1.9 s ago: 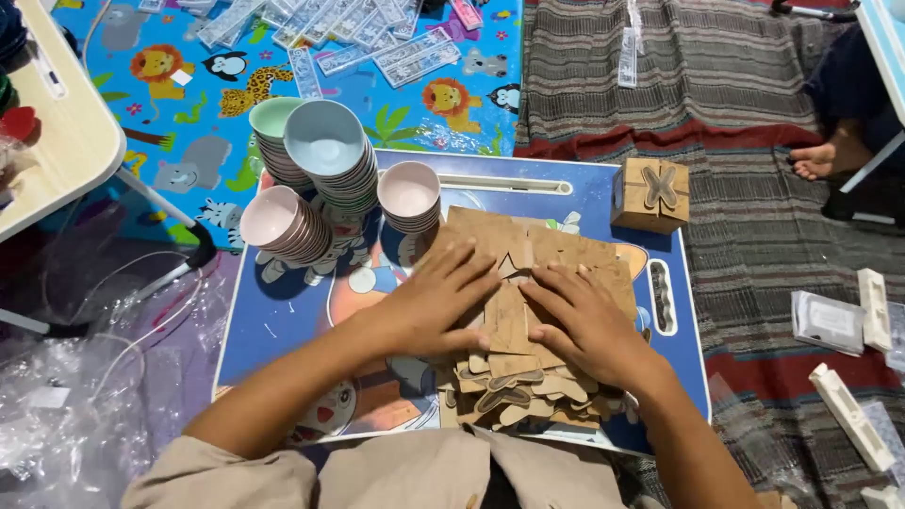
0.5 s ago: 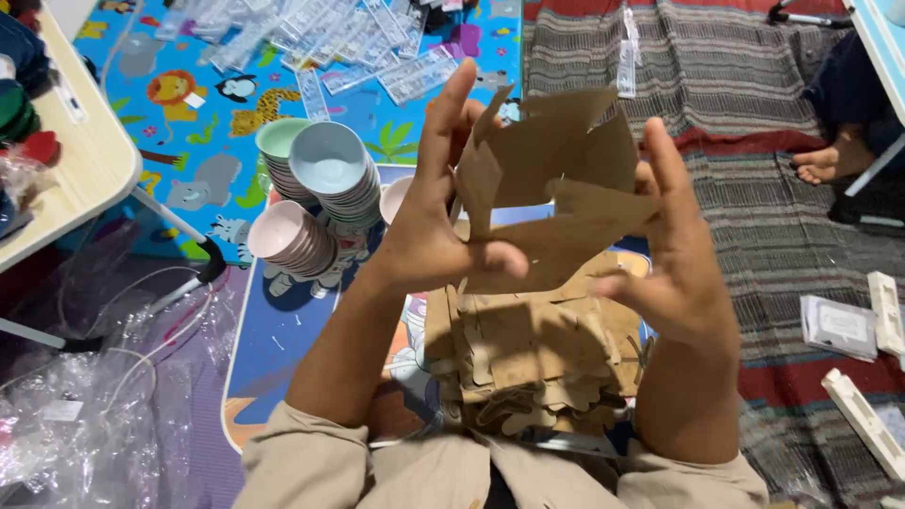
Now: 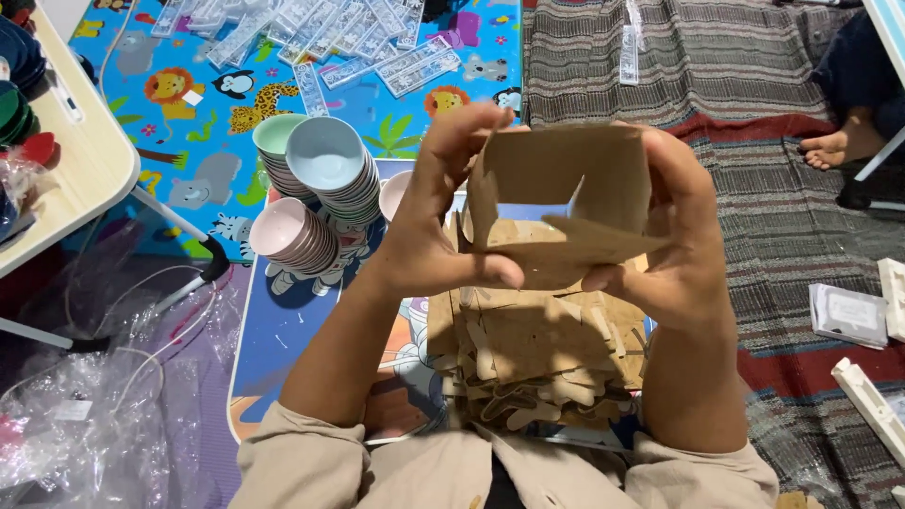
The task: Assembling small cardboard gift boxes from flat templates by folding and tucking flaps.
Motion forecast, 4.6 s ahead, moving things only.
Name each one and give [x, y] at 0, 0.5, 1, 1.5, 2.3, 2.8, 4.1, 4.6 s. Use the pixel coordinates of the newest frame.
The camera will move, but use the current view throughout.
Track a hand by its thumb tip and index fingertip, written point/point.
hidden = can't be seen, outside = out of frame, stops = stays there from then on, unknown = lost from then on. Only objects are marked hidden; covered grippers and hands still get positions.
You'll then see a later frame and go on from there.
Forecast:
brown cardboard gift box: [561, 205] [571, 253] [564, 238] [568, 247] [566, 247] [570, 248] [558, 180] [554, 235]
left hand: [512, 278]/[488, 120] [531, 340]/[547, 234] [537, 317]/[543, 221] [538, 324]/[564, 243] [535, 323]/[561, 243] [542, 325]/[546, 248] [546, 258]/[546, 231] [523, 320]/[544, 237]
right hand: [597, 281]/[640, 134] [621, 300]/[636, 172] [598, 309]/[608, 225] [596, 316]/[592, 237] [572, 315]/[584, 242] [586, 320]/[574, 238] [580, 231]/[600, 192] [621, 237]/[633, 209]

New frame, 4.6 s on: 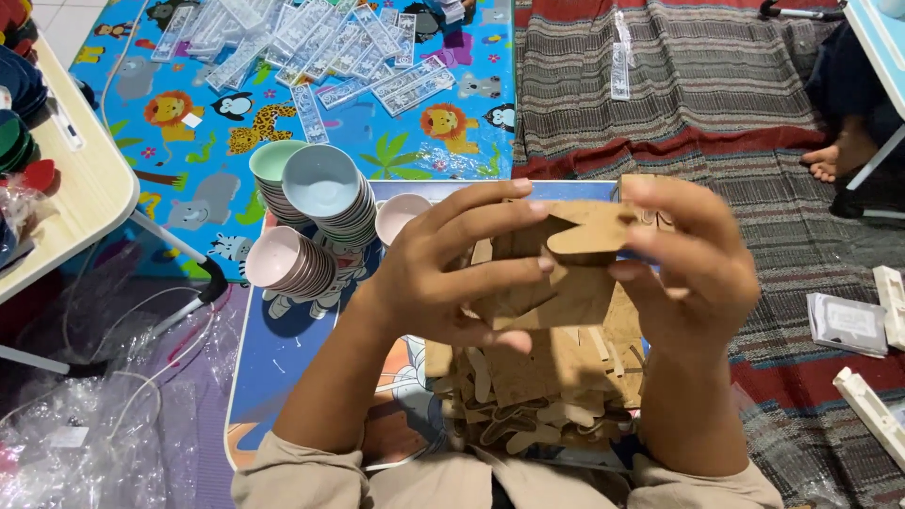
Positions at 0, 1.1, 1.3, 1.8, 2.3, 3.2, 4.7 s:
brown cardboard gift box: [554, 264] [534, 275] [535, 267] [543, 250] [520, 248] [111, 127] [566, 241]
left hand: [525, 353]/[545, 268] [519, 357]/[543, 267] [525, 349]/[545, 263] [525, 322]/[542, 236] [535, 317]/[528, 183] [41, 199]/[135, 83] [497, 266]/[517, 180]
right hand: [622, 267]/[633, 239] [577, 291]/[567, 275] [594, 308]/[565, 285] [548, 321]/[574, 219] [578, 356]/[592, 201] [439, 241]/[429, 247] [545, 294]/[552, 245]

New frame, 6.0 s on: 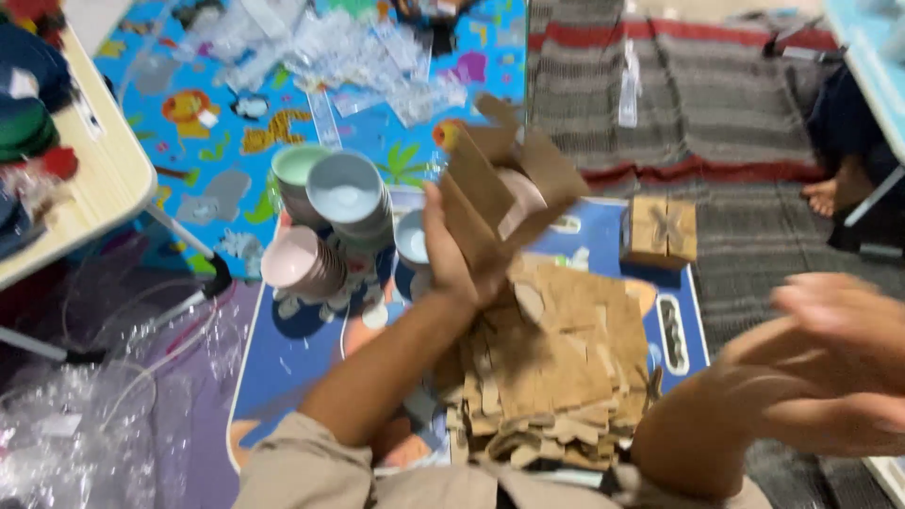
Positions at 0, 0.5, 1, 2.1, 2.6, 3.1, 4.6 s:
brown cardboard gift box: [506, 191] [477, 162] [528, 192] [569, 222] [578, 238] [572, 282] [578, 231]
small pink bowl: [519, 198] [479, 166] [521, 205] hidden hidden hidden hidden
left hand: [427, 180]/[493, 154] [392, 159]/[452, 132] [431, 175]/[504, 158] [553, 248]/[530, 146] [504, 218]/[556, 193] [538, 267]/[569, 183] [559, 262]/[542, 190]
right hand: [888, 413]/[797, 310] [695, 320]/[663, 201] [579, 270]/[642, 184] [580, 264]/[599, 211] [584, 270]/[602, 244] [635, 280]/[602, 217] [573, 265]/[592, 224]

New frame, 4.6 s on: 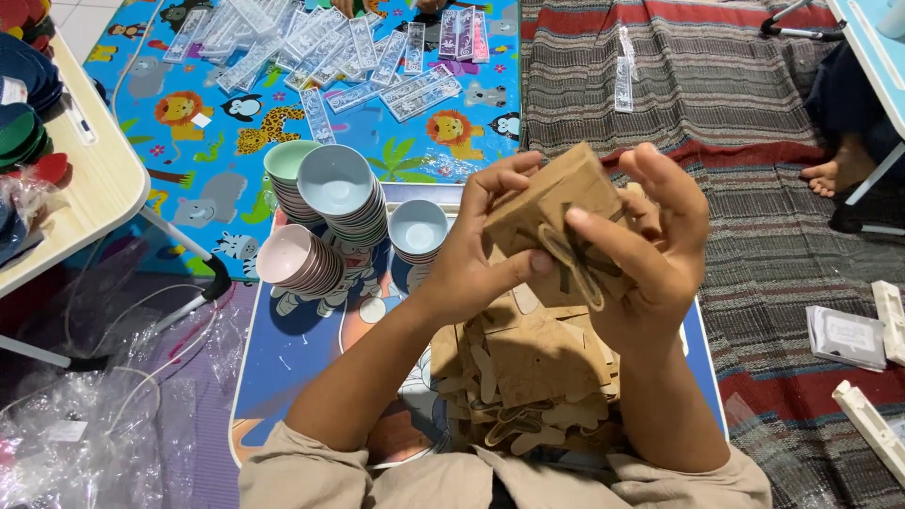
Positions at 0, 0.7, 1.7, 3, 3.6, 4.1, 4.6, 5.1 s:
brown cardboard gift box: [563, 226] [569, 249] [567, 256] [547, 257] [532, 258] [530, 266] [529, 262] [521, 257]
left hand: [544, 258]/[526, 187] [545, 287]/[555, 268] [544, 264]/[558, 206] [528, 236]/[550, 212] [500, 250]/[500, 252] [482, 226]/[508, 235] [499, 242]/[498, 248] [509, 232]/[513, 239]
right hand: [558, 260]/[575, 218] [556, 273]/[568, 231] [594, 273]/[583, 248] [566, 280]/[566, 243] [572, 286]/[559, 277] [579, 340]/[565, 295] [560, 340]/[559, 286] [559, 350]/[557, 288]

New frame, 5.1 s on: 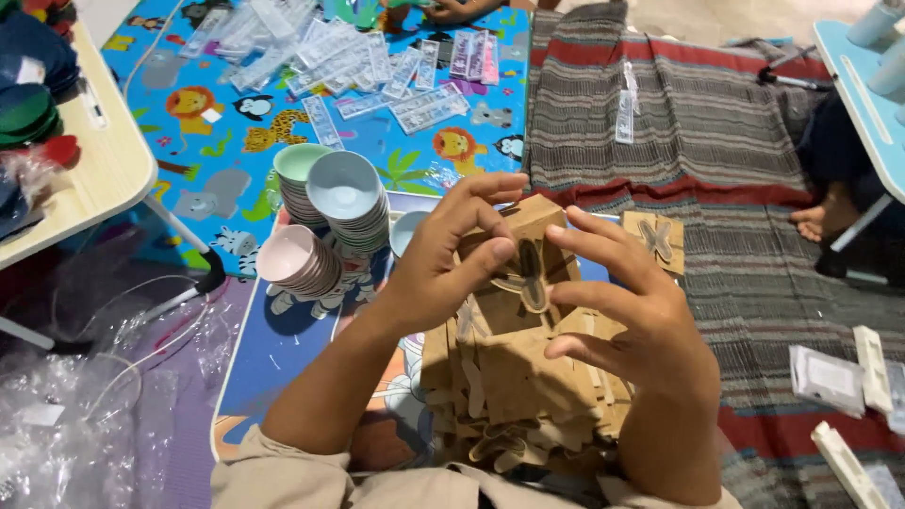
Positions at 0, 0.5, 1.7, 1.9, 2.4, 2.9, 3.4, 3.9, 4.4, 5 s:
brown cardboard gift box: [516, 266] [514, 227] [539, 206] [535, 214] [541, 223] [538, 229] [535, 231] [538, 228] [537, 236] [519, 239]
left hand: [507, 242]/[510, 248] [516, 247]/[519, 244] [525, 272]/[510, 265] [513, 266]/[505, 257] [511, 265]/[501, 268] [509, 271]/[503, 272] [512, 274]/[504, 274] [525, 268]/[504, 267] [527, 266]/[513, 260] [513, 232]/[502, 200]
right hand: [546, 356]/[548, 298] [550, 294]/[548, 273] [548, 272]/[558, 272] [544, 280]/[549, 283] [551, 273]/[558, 271] [555, 277]/[561, 276] [560, 268]/[573, 257] [567, 262]/[569, 258] [568, 256]/[573, 251] [504, 297]/[544, 208]

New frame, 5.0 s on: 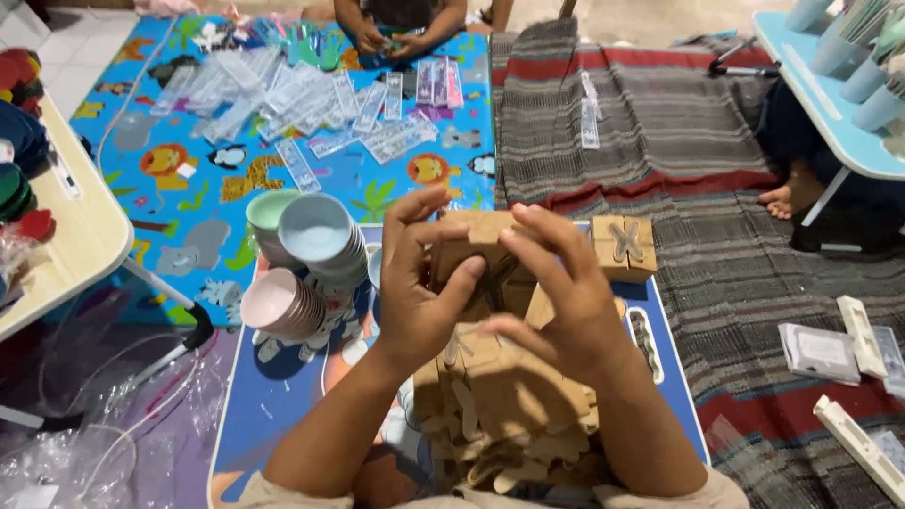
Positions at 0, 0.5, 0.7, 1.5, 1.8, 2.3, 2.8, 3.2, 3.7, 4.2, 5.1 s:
brown cardboard gift box: [485, 264] [483, 265] [495, 266] [470, 242] [492, 249] [469, 257] [492, 279] [498, 277] [494, 267] [479, 250] [648, 196]
left hand: [479, 258]/[464, 230] [490, 267]/[474, 231] [501, 281]/[469, 208] [462, 253]/[410, 189] [463, 264]/[434, 206] [433, 261]/[438, 193] [447, 246]/[491, 207] [456, 248]/[501, 239] [453, 241]/[496, 229] [434, 231]/[459, 192] [461, 266]/[426, 178]
right hand: [478, 321]/[503, 233] [470, 320]/[491, 235] [480, 318]/[505, 231] [472, 301]/[484, 261] [469, 307]/[493, 270] [525, 362]/[586, 303] [515, 374]/[523, 287] [517, 388]/[518, 285] [532, 373]/[552, 266] [541, 363]/[552, 248] [655, 255]/[693, 144]

